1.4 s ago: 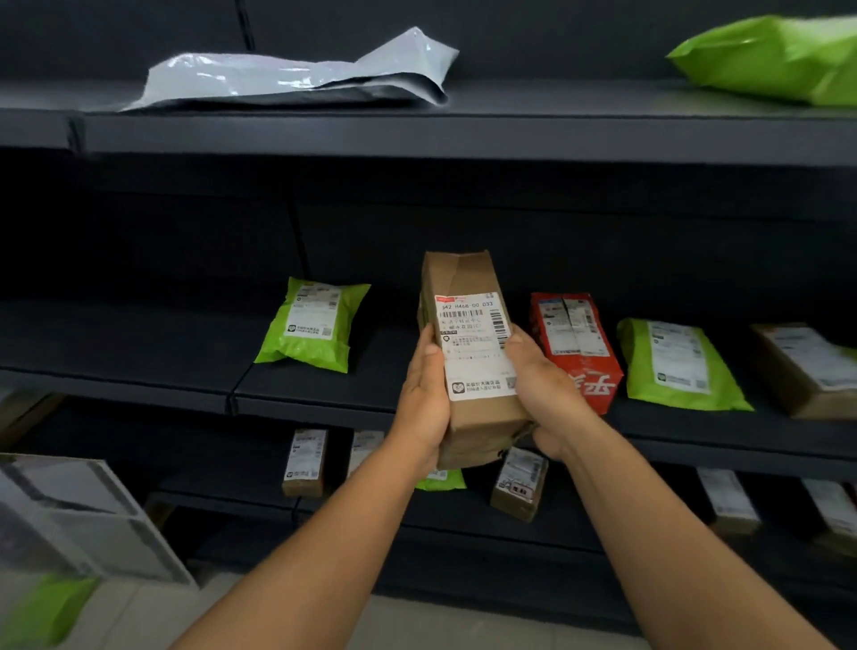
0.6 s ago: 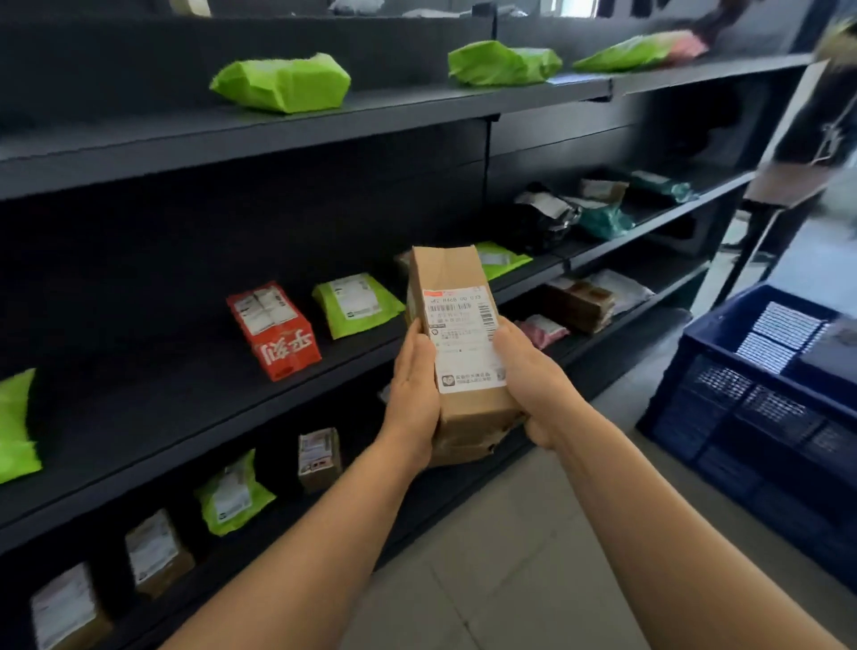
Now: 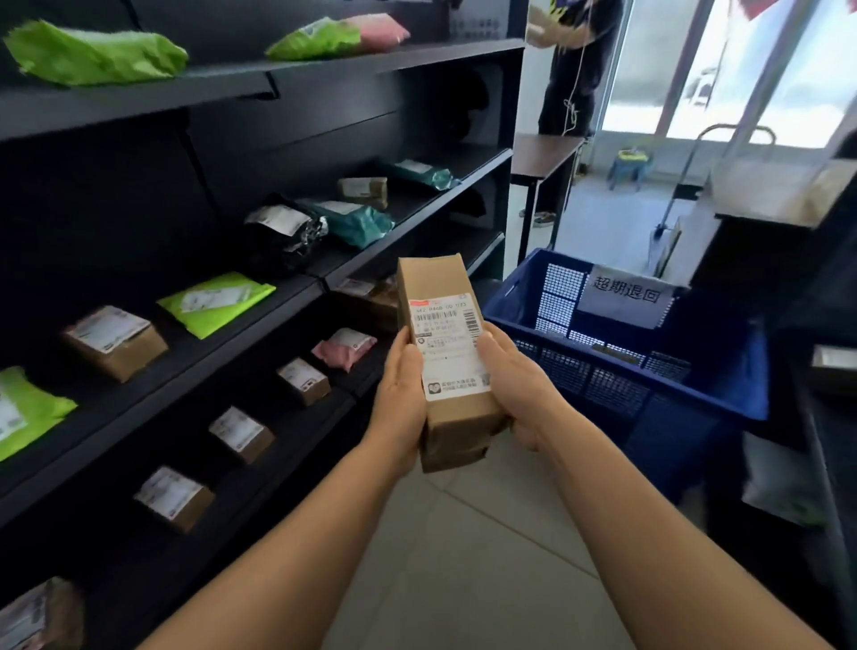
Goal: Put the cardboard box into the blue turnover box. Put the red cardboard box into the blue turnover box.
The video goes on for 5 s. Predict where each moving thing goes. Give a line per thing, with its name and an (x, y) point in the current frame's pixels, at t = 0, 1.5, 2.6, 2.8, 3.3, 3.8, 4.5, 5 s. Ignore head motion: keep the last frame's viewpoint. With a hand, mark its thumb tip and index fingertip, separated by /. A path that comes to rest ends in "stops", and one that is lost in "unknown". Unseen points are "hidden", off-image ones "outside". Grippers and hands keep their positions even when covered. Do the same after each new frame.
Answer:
long brown cardboard box: (449, 359) (684, 212) (669, 350) (662, 363) (646, 379) (646, 367) (667, 290) hidden
left hand: (424, 341)/(425, 318) (655, 211)/(676, 219) (637, 306)/(638, 318) (636, 318)/(637, 330) (625, 333)/(629, 343) (632, 325)/(634, 335) (639, 241)/(644, 248) (585, 182)/(589, 184)
right hand: (480, 328)/(463, 320) (656, 216)/(698, 232) (650, 344)/(681, 354) (646, 359)/(673, 367) (632, 375)/(656, 383) (641, 359)/(664, 368) (665, 250)/(670, 258) (610, 184)/(601, 198)

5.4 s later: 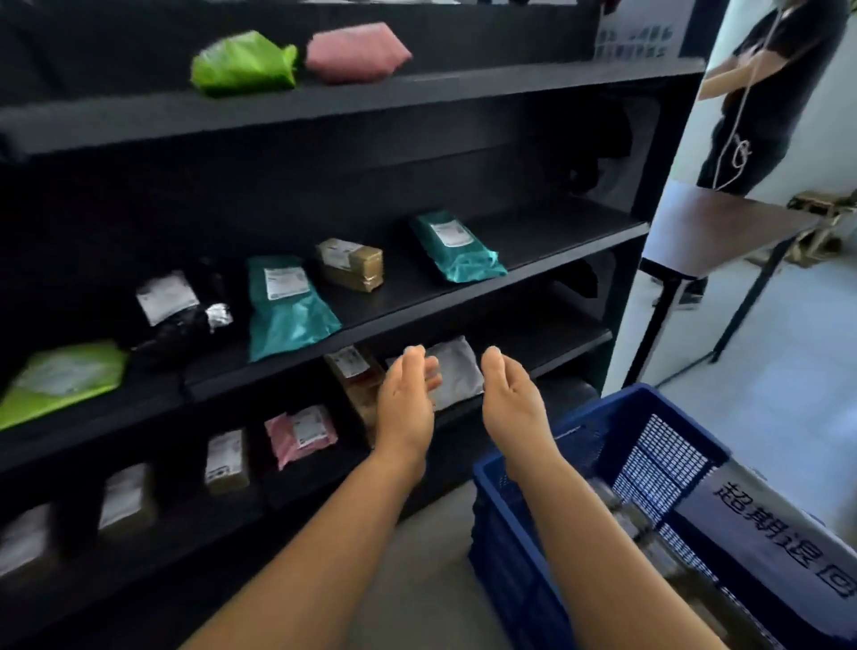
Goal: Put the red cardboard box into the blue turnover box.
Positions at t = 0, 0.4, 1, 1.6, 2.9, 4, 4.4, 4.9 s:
left hand: (402, 346)/(424, 349) outside outside outside outside outside outside outside
right hand: (483, 345)/(467, 381) (69, 383)/(78, 426) outside outside outside outside outside outside

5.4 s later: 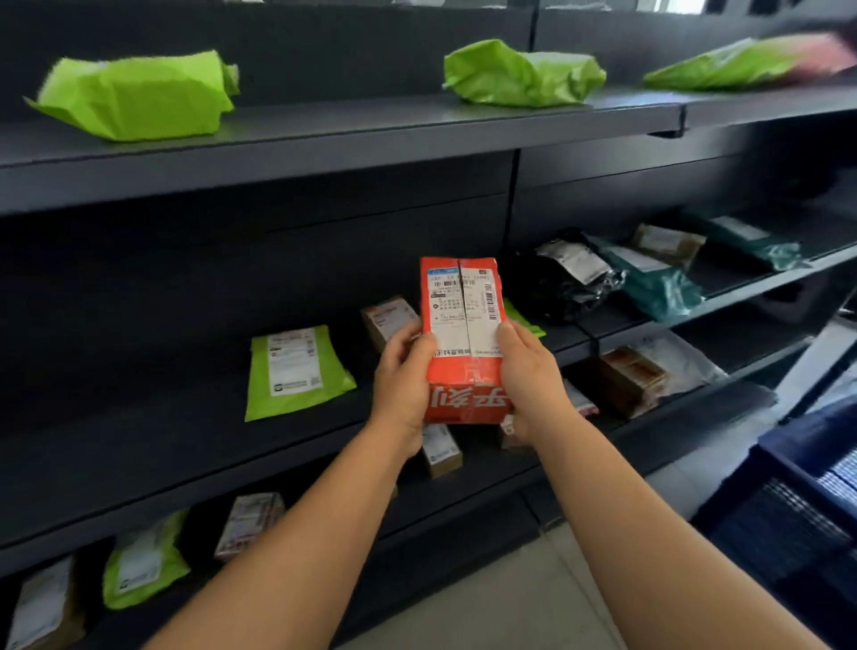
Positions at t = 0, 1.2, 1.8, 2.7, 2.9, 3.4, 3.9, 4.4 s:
red cardboard box: (463, 338) outside outside outside outside outside outside outside
left hand: (444, 334)/(441, 320) outside outside outside outside outside outside outside
right hand: (513, 326)/(493, 322) outside outside outside outside outside outside outside

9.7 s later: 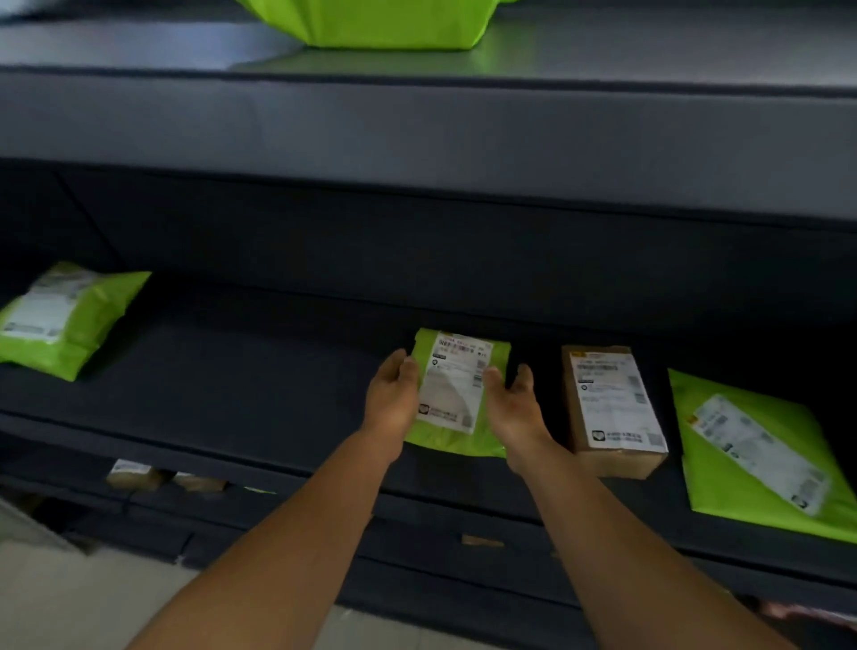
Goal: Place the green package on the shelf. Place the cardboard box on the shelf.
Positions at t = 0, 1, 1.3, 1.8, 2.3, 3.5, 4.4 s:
green package with straight label: (455, 390) (453, 351) (451, 369) (445, 373) stops
small brown cardboard box: (613, 407) (613, 407) (613, 407) (613, 407) (609, 408) (628, 385) (598, 400)
left hand: (411, 356)/(401, 348) (408, 328)/(412, 319) (410, 344)/(424, 340) (488, 333)/(464, 309) (570, 381)/(549, 361) (590, 379)/(582, 356) (571, 369)/(588, 373)
right hand: (492, 362)/(524, 361) (500, 341)/(508, 320) (493, 348)/(508, 337) (538, 325)/(570, 296) (656, 388)/(666, 378) (666, 382)/(650, 360) (634, 377)/(614, 374)

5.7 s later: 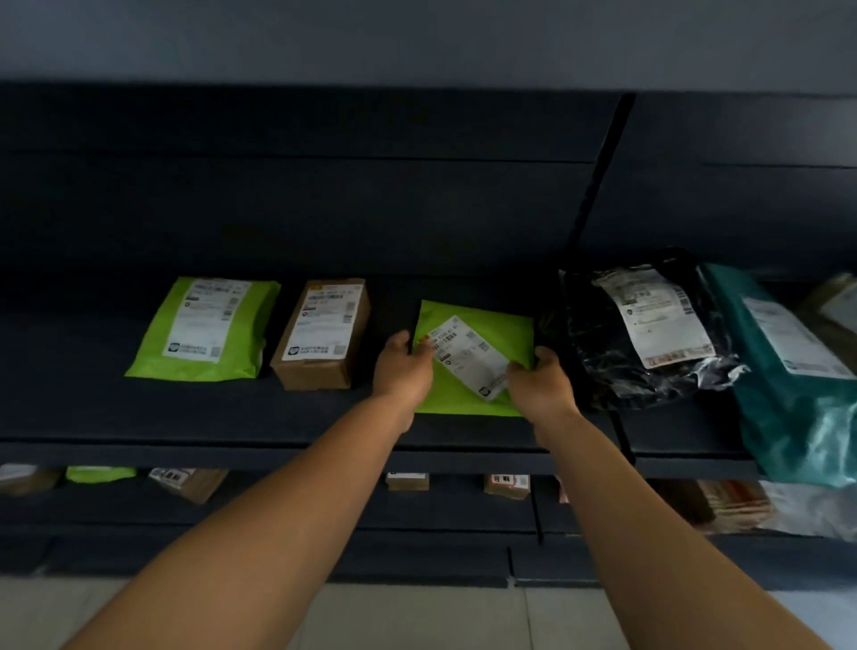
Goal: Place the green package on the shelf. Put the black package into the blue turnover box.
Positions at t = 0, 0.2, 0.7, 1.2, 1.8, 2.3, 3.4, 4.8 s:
green package with diagonal label: (471, 358) (468, 357) (470, 334) (477, 310) (459, 337) (476, 352) stops
black plastic package: (648, 331) (648, 331) (648, 331) (648, 331) (648, 331) (648, 331) (611, 334) (631, 310)
left hand: (426, 338)/(405, 329) (425, 343)/(405, 335) (415, 350)/(410, 316) (408, 315)/(407, 289) (425, 326)/(394, 299) (477, 284)/(446, 266) (584, 288)/(543, 283) (625, 278)/(585, 264)
right hand: (510, 362)/(539, 347) (505, 364)/(534, 347) (510, 361)/(505, 349) (515, 336)/(510, 336) (509, 351)/(532, 320) (556, 283)/(574, 277) (682, 293)/(682, 297) (734, 273)/(715, 281)

